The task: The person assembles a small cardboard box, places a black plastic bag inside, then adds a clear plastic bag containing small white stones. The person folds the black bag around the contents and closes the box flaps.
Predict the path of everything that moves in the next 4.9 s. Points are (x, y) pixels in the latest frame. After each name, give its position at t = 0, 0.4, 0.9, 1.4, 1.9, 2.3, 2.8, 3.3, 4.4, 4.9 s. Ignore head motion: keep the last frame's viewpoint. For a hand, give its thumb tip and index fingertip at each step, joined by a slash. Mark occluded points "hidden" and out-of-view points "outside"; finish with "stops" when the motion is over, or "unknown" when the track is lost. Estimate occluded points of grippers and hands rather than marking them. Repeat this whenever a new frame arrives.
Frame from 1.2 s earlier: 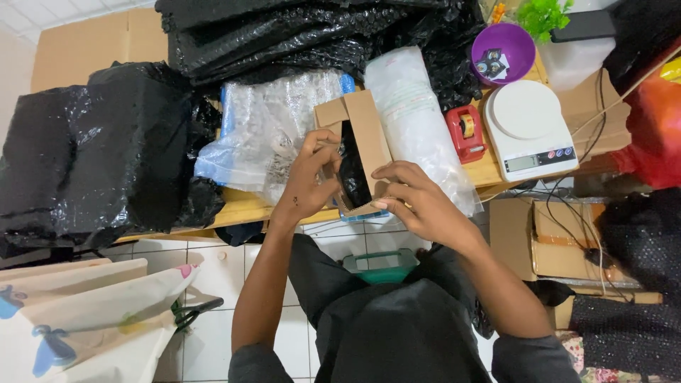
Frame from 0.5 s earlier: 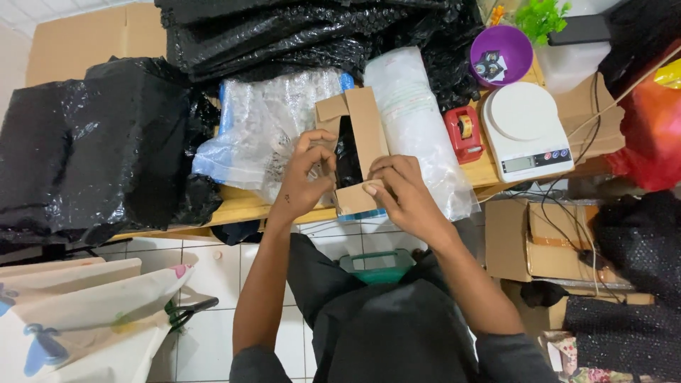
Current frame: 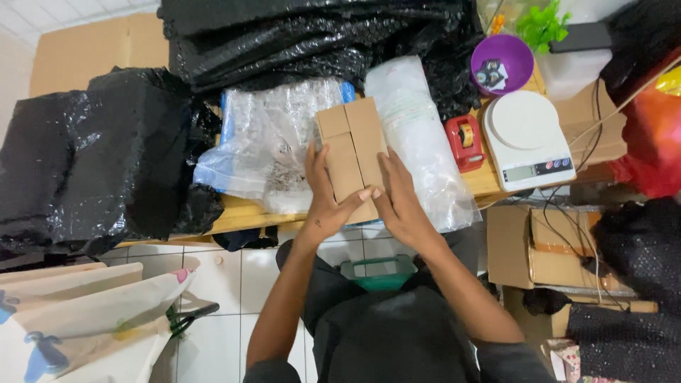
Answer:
left hand: (372, 190)/(328, 141) (377, 175)/(323, 140) (372, 174)/(323, 139) (364, 178)/(323, 146) (369, 173)/(324, 142) (393, 225)/(373, 172) (394, 217)/(380, 177) (394, 216)/(383, 182) (418, 251)/(406, 210) unknown
right hand: (375, 187)/(379, 152) (370, 175)/(385, 140) (373, 172)/(390, 142) (371, 169)/(390, 137) (371, 172)/(390, 140) (379, 136)/(384, 105) (348, 102)/(344, 99) (350, 103)/(346, 101) (369, 107)/(374, 82) (390, 118)/(399, 89)

